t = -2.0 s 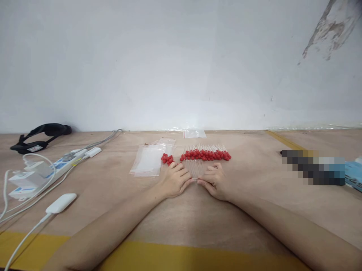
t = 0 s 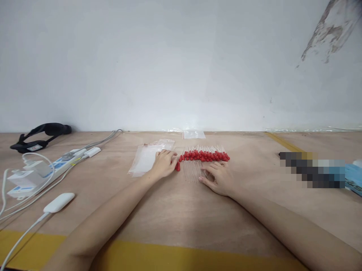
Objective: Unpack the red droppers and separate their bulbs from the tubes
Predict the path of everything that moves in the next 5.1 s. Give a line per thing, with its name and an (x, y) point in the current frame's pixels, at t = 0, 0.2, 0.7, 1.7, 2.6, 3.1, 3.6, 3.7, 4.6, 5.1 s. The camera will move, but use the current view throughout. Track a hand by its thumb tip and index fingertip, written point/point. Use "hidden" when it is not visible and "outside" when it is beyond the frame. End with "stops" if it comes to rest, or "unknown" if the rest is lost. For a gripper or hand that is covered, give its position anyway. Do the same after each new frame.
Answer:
red dropper bulb: (180, 159) (181, 159) (183, 164) (189, 179) (188, 184) (165, 152) (171, 153) hidden hidden hidden
clear dropper tube: hidden hidden (180, 148) (197, 179) (198, 184) (211, 165) (205, 171) hidden hidden hidden
red dropper bulb: hidden hidden hidden hidden hidden hidden hidden hidden (179, 152) (184, 178)
clear dropper tube: hidden hidden hidden hidden hidden hidden hidden hidden (183, 144) (198, 174)
left hand: (176, 158)/(178, 157) (181, 155)/(177, 158) (179, 151)/(174, 151) (190, 182)/(190, 179) (190, 185)/(187, 189) (165, 153)/(168, 152) (176, 156)/(173, 158) (177, 154)/(173, 158) (179, 155)/(176, 157) (181, 181)/(182, 180)
right hand: (201, 178)/(202, 171) (202, 177)/(202, 170) (202, 176)/(201, 167) (197, 180)/(196, 181) (205, 186)/(199, 184) (216, 167)/(213, 164) (206, 170)/(205, 168) (204, 171)/(204, 168) (209, 165)/(208, 162) (206, 179)/(204, 162)

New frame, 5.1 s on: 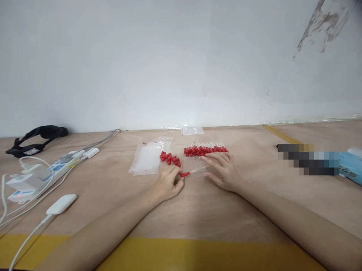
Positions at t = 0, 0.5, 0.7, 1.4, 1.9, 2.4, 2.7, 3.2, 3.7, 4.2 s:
red dropper bulb: (185, 175) (188, 177) (190, 179) (191, 183) (157, 150) (164, 150) (165, 153) hidden hidden hidden
clear dropper tube: (198, 170) (198, 176) (198, 179) (199, 182) (209, 161) (207, 168) hidden hidden hidden hidden
red dropper bulb: hidden hidden hidden hidden hidden hidden hidden (186, 152) (177, 146) (190, 174)
clear dropper tube: hidden hidden hidden hidden hidden hidden hidden hidden (183, 139) (203, 173)
left hand: (182, 178)/(183, 176) (188, 181)/(191, 177) (191, 183)/(192, 180) (193, 185)/(188, 185) (159, 151)/(162, 150) (169, 151)/(166, 154) (168, 151)/(168, 153) (188, 153)/(184, 151) (179, 148)/(177, 149) (187, 175)/(189, 175)
right hand: (206, 174)/(204, 158) (201, 178)/(196, 178) (199, 181)/(196, 181) (205, 182)/(201, 181) (216, 163)/(211, 160) (209, 166)/(207, 164) (205, 169)/(205, 165) (207, 167)/(204, 161) (211, 164)/(208, 156) (204, 178)/(200, 171)

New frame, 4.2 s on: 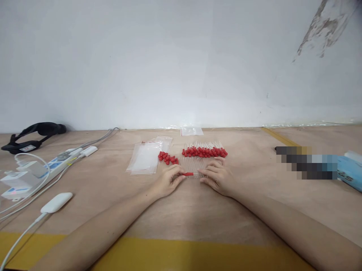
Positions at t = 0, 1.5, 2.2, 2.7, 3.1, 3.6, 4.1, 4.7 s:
red dropper bulb: (188, 174) (165, 151) (167, 151) hidden hidden hidden hidden hidden
clear dropper tube: (201, 174) (211, 160) (206, 167) hidden hidden hidden hidden hidden
red dropper bulb: hidden hidden hidden (186, 152) (182, 146) (182, 170) (185, 175) (188, 180)
clear dropper tube: hidden hidden hidden hidden (182, 136) (194, 163) (197, 175) (198, 180)
left hand: (185, 176)/(186, 175) (164, 154)/(169, 151) (173, 150)/(170, 154) (191, 149)/(185, 153) (184, 146)/(182, 150) (178, 174)/(176, 175) (188, 179)/(190, 172) (190, 181)/(186, 185)
right hand: (202, 179)/(198, 171) (217, 163)/(212, 160) (208, 167)/(207, 167) (205, 169)/(205, 166) (206, 168)/(206, 164) (205, 172)/(205, 154) (198, 176)/(197, 177) (203, 181)/(199, 180)

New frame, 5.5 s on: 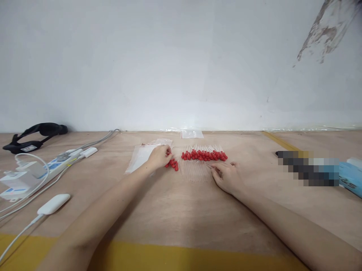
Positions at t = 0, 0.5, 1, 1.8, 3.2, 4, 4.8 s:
red dropper bulb: hidden (183, 156) (186, 154) (185, 172) (189, 189) (161, 150) hidden
clear dropper tube: hidden hidden hidden (199, 168) (198, 189) (215, 170) hidden
left hand: (173, 155)/(171, 155) (184, 154)/(180, 154) (190, 152)/(186, 155) (182, 176)/(182, 174) (190, 190)/(186, 194) (163, 150)/(160, 147) (182, 152)/(179, 154)
right hand: (215, 169)/(211, 167) (208, 172)/(207, 168) (210, 170)/(206, 165) (208, 173)/(205, 162) (206, 190)/(197, 189) (220, 170)/(216, 166) (213, 167)/(209, 167)

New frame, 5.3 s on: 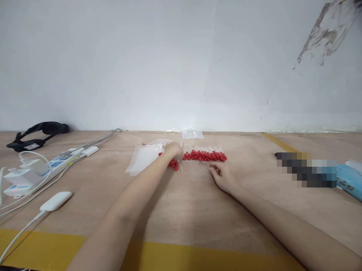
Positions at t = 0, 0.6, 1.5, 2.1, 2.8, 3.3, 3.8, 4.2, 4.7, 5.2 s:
red dropper bulb: (182, 153) (181, 174) (188, 186) (161, 154) hidden hidden hidden hidden hidden hidden
clear dropper tube: (182, 140) (194, 174) (197, 187) (218, 164) (213, 172) hidden hidden hidden hidden hidden
red dropper bulb: hidden hidden hidden hidden hidden hidden (184, 155) (179, 165) (186, 181) (189, 187)
clear dropper tube: hidden hidden hidden hidden hidden hidden hidden (189, 156) (198, 181) (198, 188)
left hand: (183, 150)/(179, 150) (182, 176)/(184, 174) (189, 187)/(188, 191) (168, 161)/(171, 164) (179, 159)/(176, 160) (182, 155)/(181, 157) (184, 152)/(180, 155) (174, 169)/(175, 169) (187, 186)/(189, 179) (190, 190)/(189, 190)
right hand: (212, 169)/(209, 167) (211, 167)/(208, 158) (201, 187)/(199, 188) (221, 165)/(218, 168) (216, 170)/(216, 174) (214, 169)/(210, 169) (213, 168)/(210, 168) (213, 166)/(212, 155) (198, 183)/(195, 181) (199, 189)/(198, 190)

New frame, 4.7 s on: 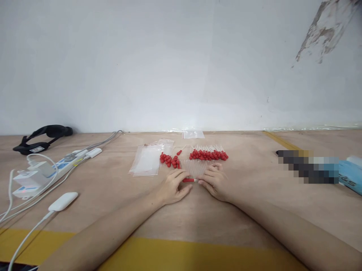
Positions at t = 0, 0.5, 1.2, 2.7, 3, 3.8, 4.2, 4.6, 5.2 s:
red dropper bulb: (188, 180) (191, 186) (178, 169) hidden hidden hidden hidden hidden hidden
clear dropper tube: (200, 180) (200, 186) (212, 164) hidden hidden hidden hidden hidden hidden
red dropper bulb: (179, 153) (179, 153) (179, 153) (183, 152) (183, 166) (191, 184) (165, 154) (163, 145) hidden
clear dropper tube: hidden hidden hidden (188, 146) (197, 158) (200, 184) (214, 163) (216, 169) hidden
left hand: (190, 185)/(191, 177) (193, 188)/(191, 189) (176, 171)/(179, 172) (184, 150)/(179, 150) (184, 166)/(182, 167) (193, 186)/(192, 188) (172, 164)/(173, 168) (166, 148)/(165, 146) (184, 148)/(181, 149)
right hand: (201, 181)/(197, 180) (202, 187)/(200, 188) (218, 167)/(215, 167) (218, 165)/(217, 169) (214, 166)/(215, 154) (199, 185)/(201, 189) (218, 167)/(214, 167) (218, 168)/(215, 164) (216, 168)/(213, 166)

